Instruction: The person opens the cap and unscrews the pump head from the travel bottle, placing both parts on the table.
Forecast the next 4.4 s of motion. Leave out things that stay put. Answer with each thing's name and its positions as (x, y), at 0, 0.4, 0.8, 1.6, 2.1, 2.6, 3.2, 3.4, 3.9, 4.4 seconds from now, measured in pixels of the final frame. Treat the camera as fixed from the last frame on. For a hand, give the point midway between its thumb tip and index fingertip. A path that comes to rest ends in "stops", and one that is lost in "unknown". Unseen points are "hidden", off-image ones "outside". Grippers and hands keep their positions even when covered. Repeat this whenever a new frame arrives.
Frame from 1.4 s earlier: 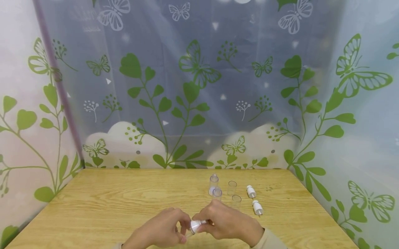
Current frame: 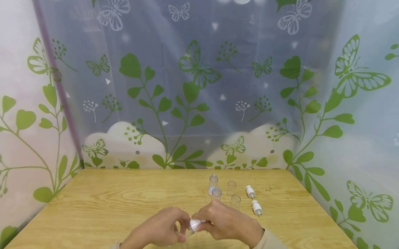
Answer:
right hand: (194, 224) (194, 223) (194, 217) (194, 220) (195, 220) (193, 214) (195, 220) (195, 220) (194, 214) (195, 217)

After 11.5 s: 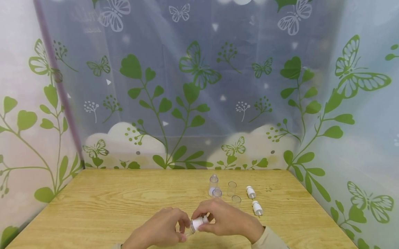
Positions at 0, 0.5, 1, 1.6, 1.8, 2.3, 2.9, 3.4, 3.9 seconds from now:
white pump head: (198, 222) (199, 221) (198, 222) (201, 219) (205, 214) (231, 202) (254, 205) (259, 214) (261, 222)
right hand: (195, 219) (194, 218) (195, 218) (198, 217) (201, 213) (223, 203) (247, 204) (253, 212) (255, 217)

